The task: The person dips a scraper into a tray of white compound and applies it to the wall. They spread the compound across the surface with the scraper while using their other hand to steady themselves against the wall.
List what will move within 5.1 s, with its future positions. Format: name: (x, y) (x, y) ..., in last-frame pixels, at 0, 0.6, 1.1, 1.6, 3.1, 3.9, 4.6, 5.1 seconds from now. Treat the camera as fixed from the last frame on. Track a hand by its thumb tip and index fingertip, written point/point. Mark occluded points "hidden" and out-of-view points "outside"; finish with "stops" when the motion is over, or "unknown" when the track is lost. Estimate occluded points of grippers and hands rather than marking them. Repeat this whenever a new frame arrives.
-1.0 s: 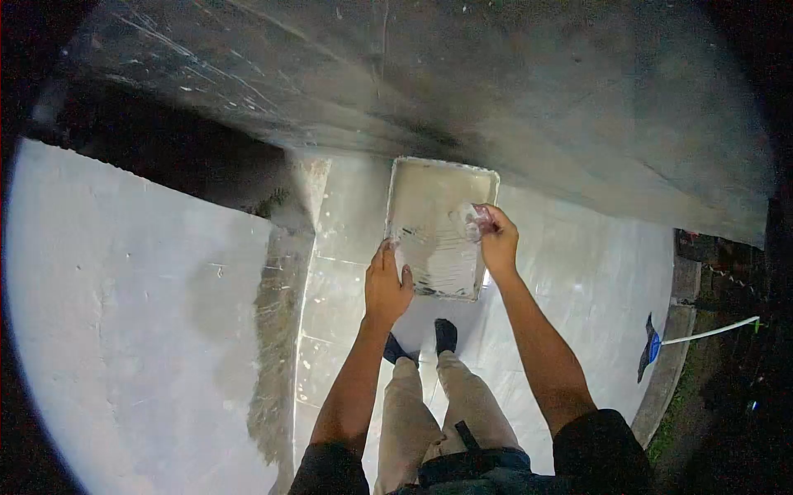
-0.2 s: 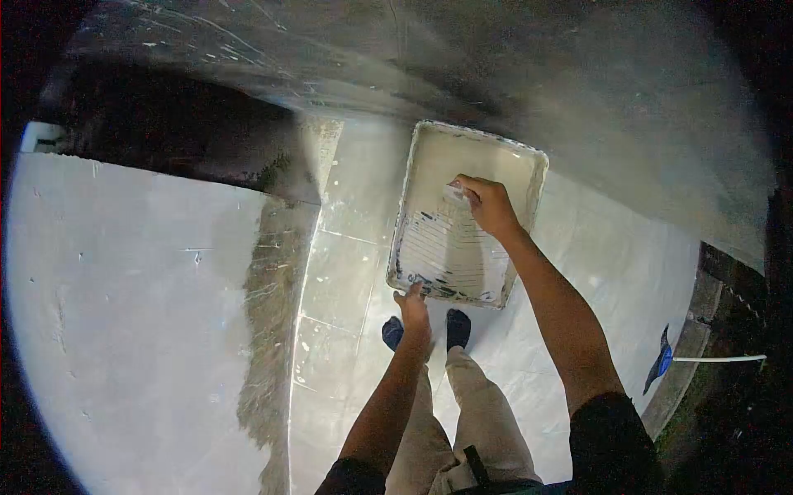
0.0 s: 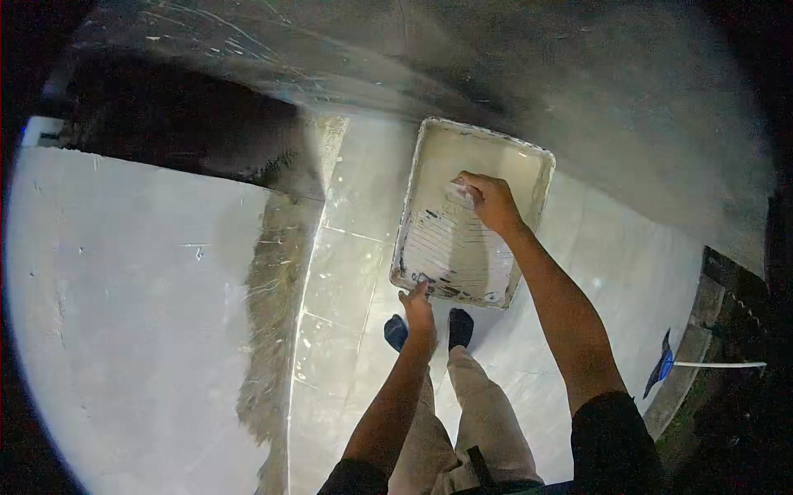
red plastic scraper smeared with white compound: (461, 192) (463, 186) (456, 185) (451, 190) (226, 256) hidden hidden hidden
left hand: (423, 281)/(401, 286) (423, 282)/(397, 289) (431, 289)/(402, 283) (428, 281)/(400, 290) (213, 446)/(140, 426) unknown
right hand: (471, 191)/(459, 175) (474, 184)/(461, 167) (470, 186)/(455, 167) (462, 184)/(447, 169) (260, 236)/(224, 198) unknown

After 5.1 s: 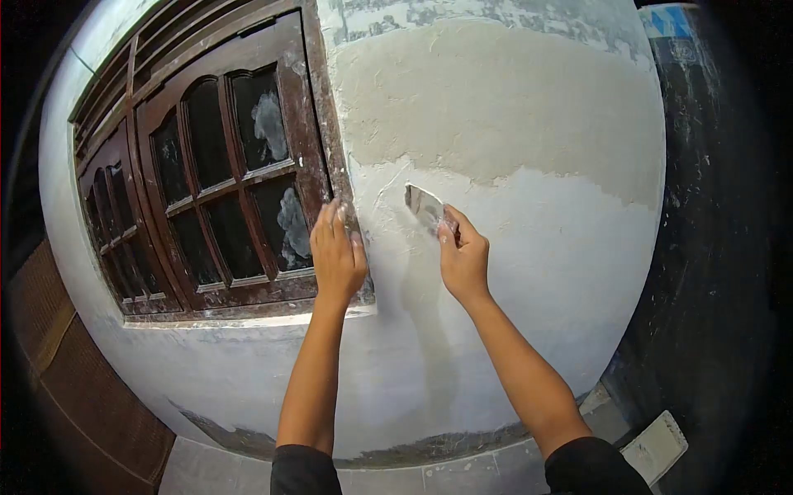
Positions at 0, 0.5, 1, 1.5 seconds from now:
red plastic scraper smeared with white compound: (428, 210) (370, 205) (375, 198) (391, 230)
left hand: (355, 237)/(345, 207) (342, 200)/(339, 167) stops
right hand: (445, 229)/(441, 211) (380, 217)/(364, 199) (367, 229)/(361, 210) (380, 257)/(379, 240)

